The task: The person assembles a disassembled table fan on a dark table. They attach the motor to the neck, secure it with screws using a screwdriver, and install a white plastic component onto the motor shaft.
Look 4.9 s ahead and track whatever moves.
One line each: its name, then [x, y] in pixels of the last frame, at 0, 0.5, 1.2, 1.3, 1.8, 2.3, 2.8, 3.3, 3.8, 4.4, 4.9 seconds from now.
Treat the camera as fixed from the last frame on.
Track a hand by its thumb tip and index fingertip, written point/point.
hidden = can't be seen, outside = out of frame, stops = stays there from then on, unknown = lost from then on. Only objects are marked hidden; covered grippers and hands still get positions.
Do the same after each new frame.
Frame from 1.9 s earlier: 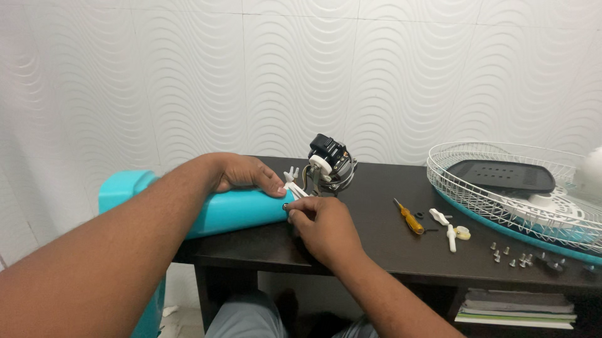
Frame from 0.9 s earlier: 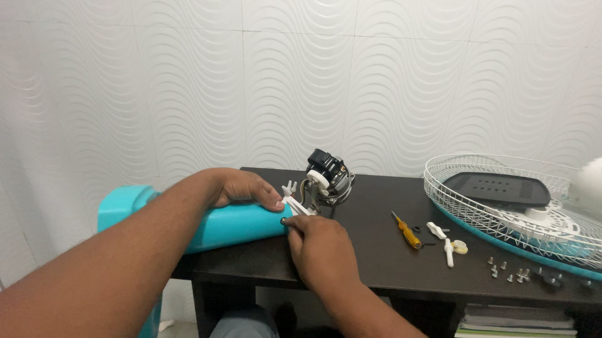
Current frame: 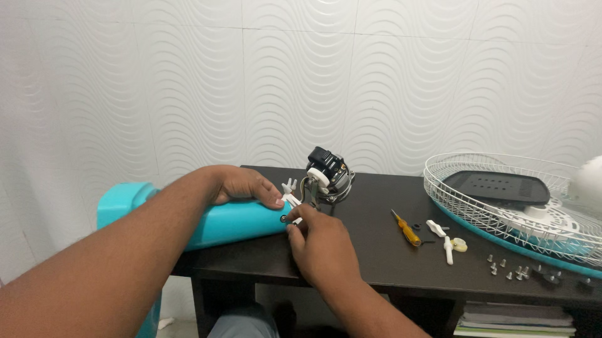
left hand: [282, 207]/[281, 203] [284, 207]/[283, 205] [284, 207]/[281, 204] [284, 207]/[283, 205] [282, 210]/[286, 206] [279, 222]/[279, 213] [281, 224]/[285, 206] [284, 229]/[286, 210] [284, 229]/[288, 207] [280, 227]/[294, 198] [278, 224]/[290, 199]
right hand: [289, 229]/[289, 217] [292, 228]/[289, 224] [299, 233]/[297, 229] [298, 231]/[297, 226] [284, 230]/[284, 209] [293, 247]/[289, 197] [291, 247]/[289, 199] [293, 244]/[289, 201] [294, 244]/[289, 202] [294, 242]/[287, 204] [291, 239]/[287, 203]

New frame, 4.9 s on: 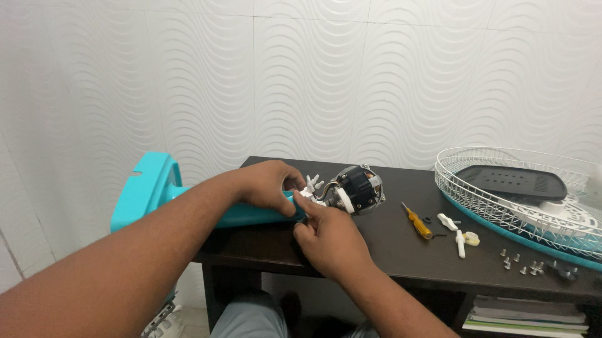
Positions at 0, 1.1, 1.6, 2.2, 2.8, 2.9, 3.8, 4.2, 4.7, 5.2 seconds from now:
teal fan stand with attached motor: [245, 215] [239, 193] [240, 190] [243, 186] [246, 211] stops
left hand: [287, 214]/[298, 189] [285, 211]/[296, 183] [282, 208]/[278, 189] [290, 212]/[292, 168] [288, 228]/[291, 206] [289, 225]/[291, 205] [285, 222]/[289, 201] [287, 219]/[290, 199] stops
right hand: [300, 228]/[296, 192] [336, 193]/[379, 177] [339, 200]/[379, 179] [341, 203]/[382, 162] [351, 206]/[375, 164] [351, 206]/[375, 164] [349, 211]/[371, 168] [354, 206]/[373, 162] [333, 233]/[329, 200] [332, 233]/[332, 224]

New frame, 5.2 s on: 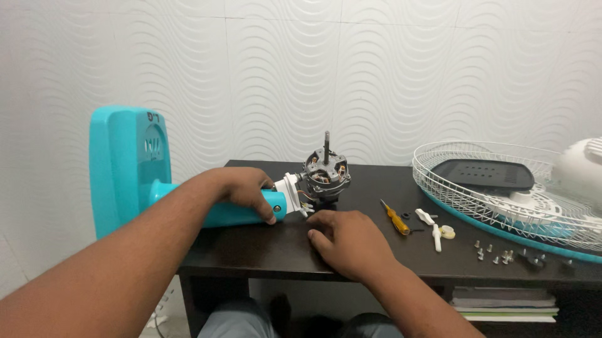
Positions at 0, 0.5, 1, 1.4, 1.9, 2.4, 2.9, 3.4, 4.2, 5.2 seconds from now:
yellow-handled screwdriver: [395, 219] [395, 219] [395, 219] [395, 219] [392, 220] [315, 223] [295, 225] [287, 230] stops
left hand: [269, 225]/[271, 201] [271, 225]/[272, 204] [270, 226]/[271, 202] [269, 223]/[273, 202] [267, 224]/[270, 202] [268, 213]/[275, 194] stops
right hand: [314, 237]/[315, 228] [347, 232]/[362, 245] [458, 226]/[464, 231] [409, 226]/[420, 217] [386, 225]/[401, 228] [325, 219]/[331, 220] [303, 233]/[308, 216] [293, 241]/[299, 229] [293, 226]/[310, 235] [289, 234]/[307, 223]

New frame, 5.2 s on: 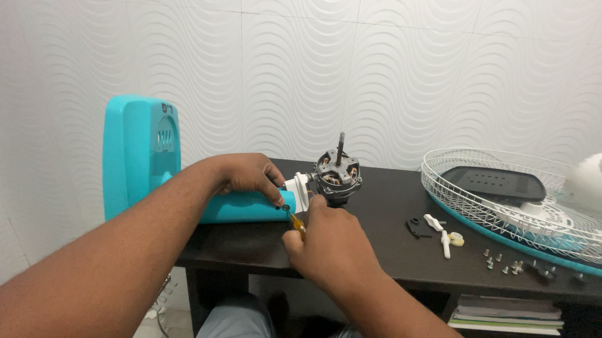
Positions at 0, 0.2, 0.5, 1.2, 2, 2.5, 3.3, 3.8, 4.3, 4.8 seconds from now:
yellow-handled screwdriver: [297, 223] [298, 221] [293, 217] [299, 222] [302, 221] [301, 223] [299, 220] [291, 217] [291, 209] [299, 215]
right hand: [297, 229]/[316, 219] [298, 228]/[311, 220] [294, 219]/[314, 227] [297, 226]/[315, 216] [301, 228]/[316, 220] [298, 232]/[314, 219] [301, 230]/[313, 220] [294, 223]/[310, 226] [298, 229]/[298, 226] [295, 220]/[304, 217]

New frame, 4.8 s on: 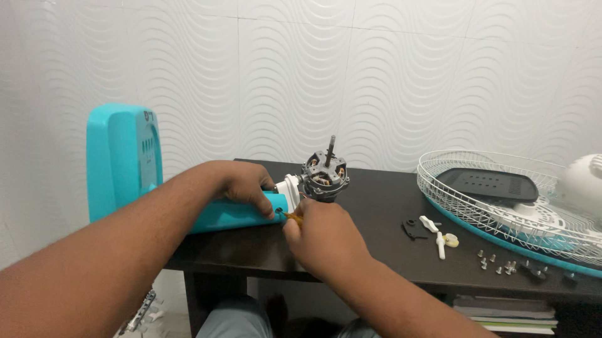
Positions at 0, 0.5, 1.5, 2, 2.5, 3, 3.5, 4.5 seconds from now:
left hand: [268, 220]/[273, 207] [273, 227]/[272, 201] [266, 236]/[270, 212] stops
right hand: [290, 222]/[299, 219] [291, 229]/[300, 229] [288, 231]/[298, 239] [299, 227]/[304, 221] [298, 222]/[307, 228] [302, 243]/[297, 235] [301, 239]/[303, 228] [289, 226]/[287, 231]

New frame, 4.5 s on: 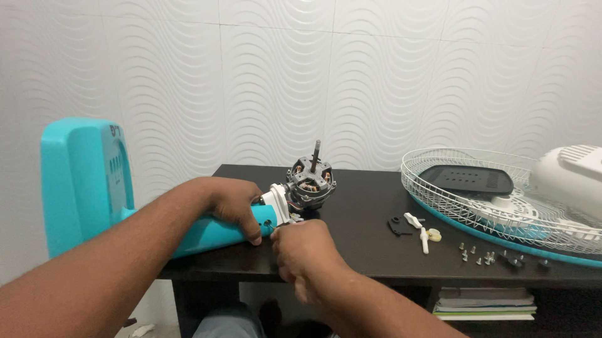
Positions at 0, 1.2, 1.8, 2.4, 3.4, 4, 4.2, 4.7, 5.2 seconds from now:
teal fan stand with attached motor: [208, 235] [207, 234] [207, 235] [207, 231] [194, 233] [187, 221] [187, 219] [189, 220] [193, 217]
yellow-handled screwdriver: [277, 226] [275, 228] [277, 228] [285, 231] [359, 242] [359, 242] hidden hidden hidden
left hand: [252, 245]/[256, 219] [252, 245]/[256, 218] [253, 245]/[257, 219] [251, 242]/[252, 215] [240, 242]/[243, 229] [235, 255]/[243, 202] [241, 245]/[236, 207] [243, 239]/[233, 210] [255, 238]/[235, 205]
right hand: [277, 232]/[275, 237] [278, 233]/[279, 239] [280, 231]/[277, 233] [294, 232]/[287, 245] [292, 232]/[309, 138] [288, 211]/[304, 155] [287, 208]/[302, 155] [288, 203]/[310, 154] [293, 204]/[317, 156]

